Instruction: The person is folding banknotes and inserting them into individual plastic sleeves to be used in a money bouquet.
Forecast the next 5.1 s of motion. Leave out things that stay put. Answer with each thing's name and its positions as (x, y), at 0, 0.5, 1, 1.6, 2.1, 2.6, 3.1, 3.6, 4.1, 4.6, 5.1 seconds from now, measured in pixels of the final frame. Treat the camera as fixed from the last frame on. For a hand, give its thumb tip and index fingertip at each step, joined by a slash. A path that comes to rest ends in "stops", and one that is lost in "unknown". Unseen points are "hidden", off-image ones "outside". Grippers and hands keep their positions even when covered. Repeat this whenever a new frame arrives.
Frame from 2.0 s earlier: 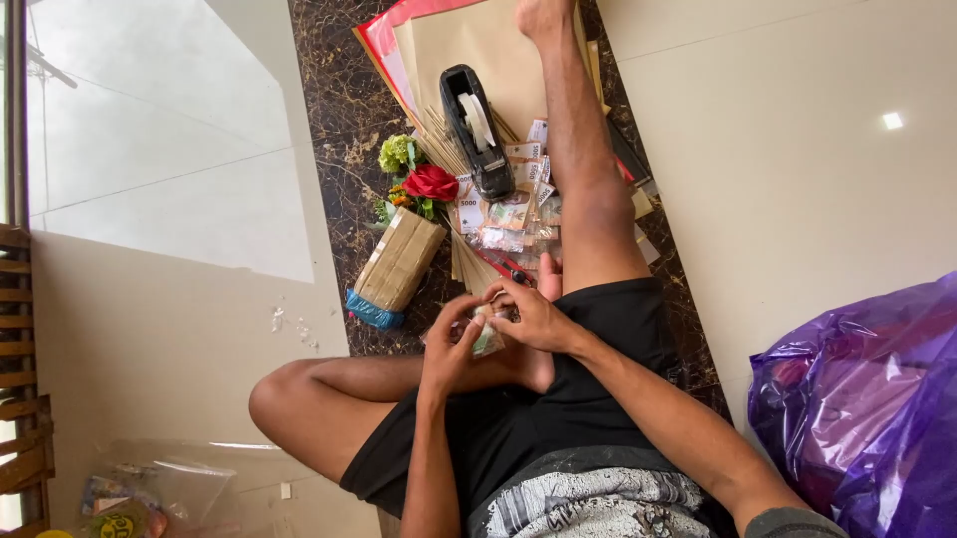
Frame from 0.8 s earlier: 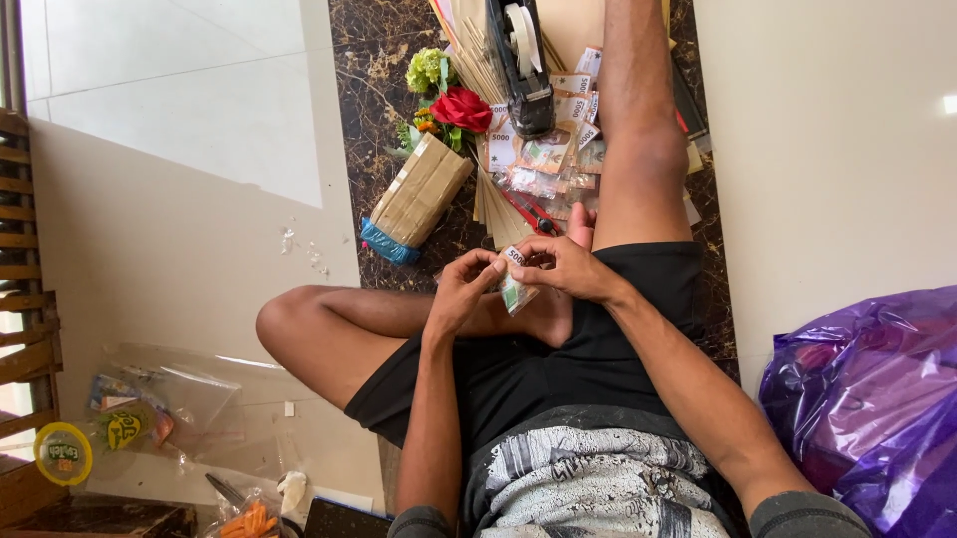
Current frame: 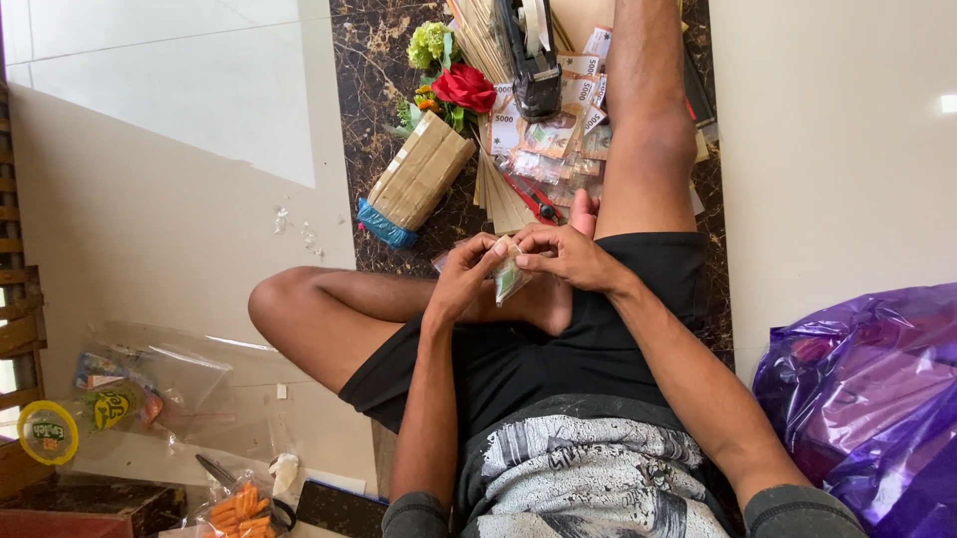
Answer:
left hand: (505, 248)/(500, 262) (507, 253)/(503, 263) (503, 250)/(501, 255) (498, 238)/(499, 238) (503, 242)/(495, 250) (503, 246)/(498, 246) (504, 245)/(503, 246) (502, 248)/(503, 247) (506, 252)/(509, 252) (509, 258)/(512, 257) (512, 263)/(515, 262)
right hand: (514, 262)/(520, 268) (516, 268)/(517, 271) (519, 258)/(510, 265) (518, 255)/(527, 257) (520, 236)/(523, 256) (510, 262)/(510, 262) (511, 265)/(510, 254) (512, 270)/(512, 260) (516, 272)/(518, 268) (515, 279)/(513, 269) (523, 281)/(525, 278)

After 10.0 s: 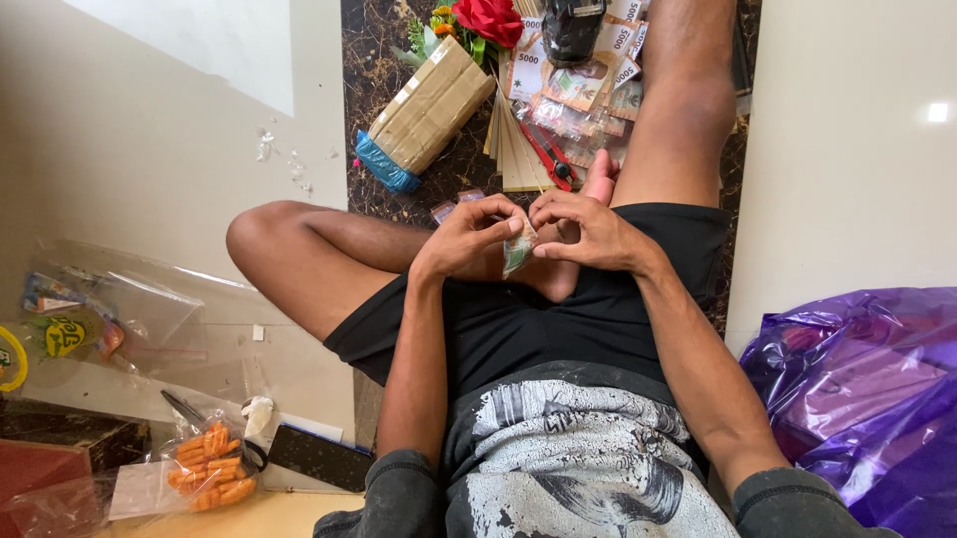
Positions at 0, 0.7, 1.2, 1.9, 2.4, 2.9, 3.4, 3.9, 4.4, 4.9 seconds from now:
plastic-sleeved banknote cone: (517, 247) (520, 249) (519, 249) (520, 247) (537, 267) (561, 340) (512, 225) (492, 201) stops
left hand: (524, 227)/(528, 226) (524, 229)/(528, 227) (524, 226)/(529, 226) (521, 224)/(527, 223) (539, 294)/(529, 285) (562, 364)/(557, 347) (506, 241)/(515, 233) (500, 209)/(496, 204) stops
right hand: (533, 253)/(530, 236) (537, 248)/(536, 247) (538, 246)/(535, 244) (539, 244)/(536, 242) (549, 285)/(561, 285) (578, 360)/(573, 353) (620, 129)/(611, 140) (583, 0)/(581, 7) outside (587, 14)/(587, 24)

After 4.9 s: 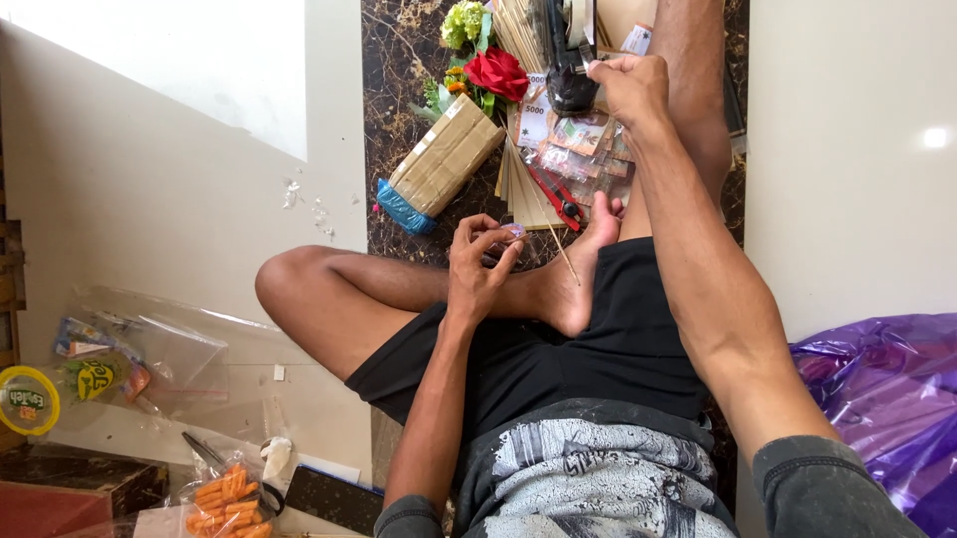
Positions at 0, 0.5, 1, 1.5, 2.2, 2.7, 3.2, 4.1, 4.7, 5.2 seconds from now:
plastic-sleeved banknote cone: (508, 238) (509, 237) (508, 238) (510, 238) (527, 251) (530, 261) (532, 267) (535, 278) stops
piece of clear tape: (589, 51) (592, 62) (590, 60) (589, 67) (592, 75) (549, 240) (541, 260) (542, 261) (541, 259) (534, 264)
left hand: (518, 243)/(514, 239) (517, 244)/(513, 239) (517, 244)/(514, 238) (518, 245)/(514, 239) (523, 250)/(522, 248) (528, 255)/(523, 252) (530, 261)/(526, 258) (532, 268)/(528, 265) (532, 270)/(527, 267) (531, 276)/(526, 272)
right hand: (588, 68)/(588, 76) (594, 75)/(591, 85) (584, 79)/(584, 83) (584, 86)/(582, 90) (601, 86)/(594, 100) (559, 246)/(553, 245) (547, 265)/(547, 266) (549, 269)/(556, 273) stops

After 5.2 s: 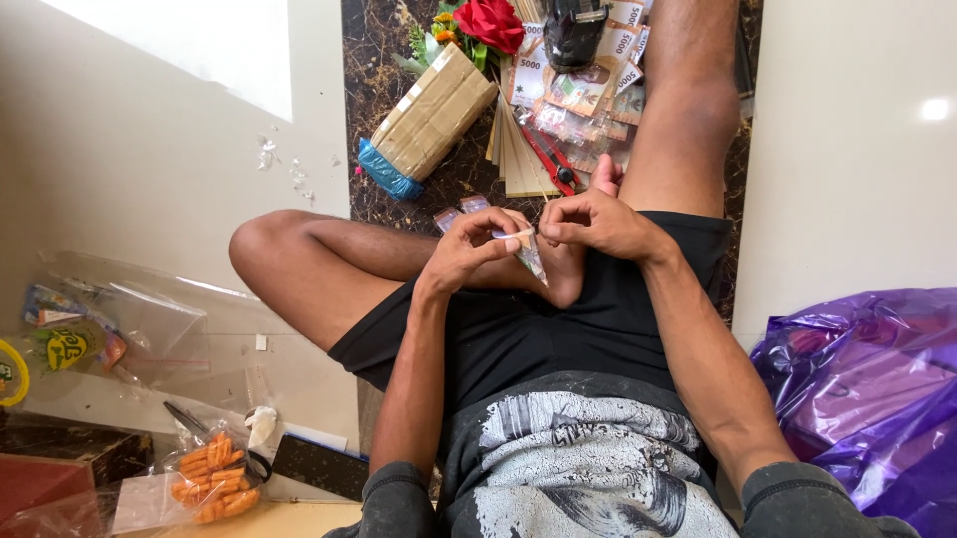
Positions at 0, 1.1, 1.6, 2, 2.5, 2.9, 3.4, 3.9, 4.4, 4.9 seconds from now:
plastic-sleeved banknote cone: (528, 253) (459, 207) (471, 210) (473, 212) stops
red utility knife: (550, 161) (550, 161) (550, 161) (550, 161) (550, 161) (550, 161) (541, 154) (518, 159) stops
bamboo skewer: (546, 200) (546, 200) (574, 233) (578, 157) hidden hidden hidden hidden hidden hidden
left hand: (521, 246)/(516, 242) (472, 195)/(459, 180) (481, 196)/(483, 186) (487, 200)/(486, 193) (490, 204)/(488, 198) stops
right hand: (541, 237)/(549, 246) (591, 125)/(589, 121) (544, 186)/(557, 198) (565, 95)/(568, 104) (580, 116)/(581, 103) (571, 121)/(576, 110) (542, 178)/(564, 153) (575, 123)/(583, 102) (581, 114)/(581, 112) (579, 113)/(581, 113)

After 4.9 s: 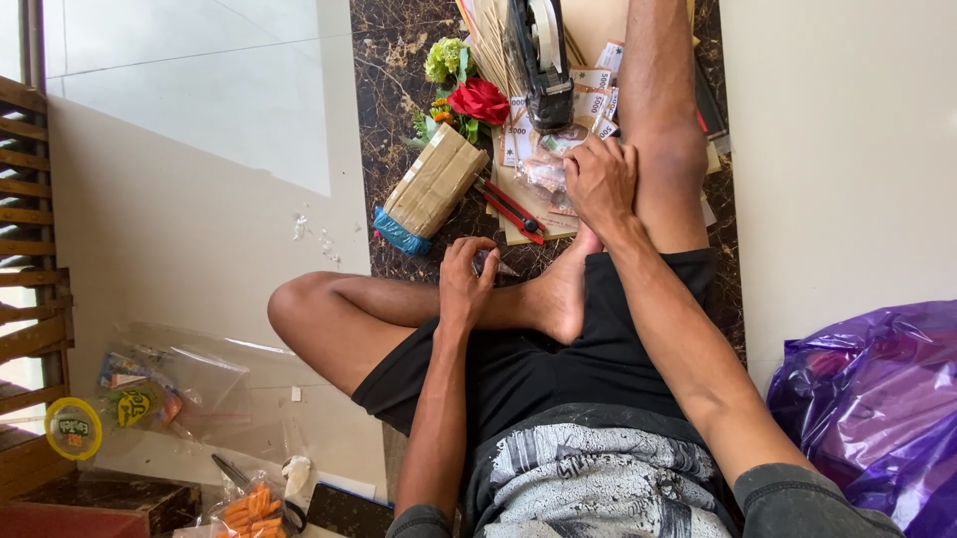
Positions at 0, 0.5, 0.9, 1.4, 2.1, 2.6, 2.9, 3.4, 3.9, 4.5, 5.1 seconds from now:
plastic-sleeved banknote: hidden hidden (578, 163) (512, 260) (523, 278) (499, 260) (481, 260) (482, 242) (505, 241) (523, 246) (513, 252)
left hand: (498, 254)/(496, 247) (498, 254)/(495, 247) (498, 253)/(496, 246) (521, 256)/(520, 242) (508, 242)/(512, 232) (465, 238)/(460, 223) (449, 235)/(444, 222) (469, 235)/(455, 216) (477, 237)/(478, 226) (513, 254)/(492, 220) (467, 231)/(471, 273)
right hand: (568, 163)/(569, 163) (571, 157)/(574, 158) (577, 143)/(581, 152) (524, 245)/(527, 241) (530, 230)/(527, 227) (533, 248)/(524, 227) (506, 279)/(492, 271) (513, 258)/(515, 255) (522, 249)/(512, 243) (523, 246)/(515, 235) (541, 227)/(546, 216)

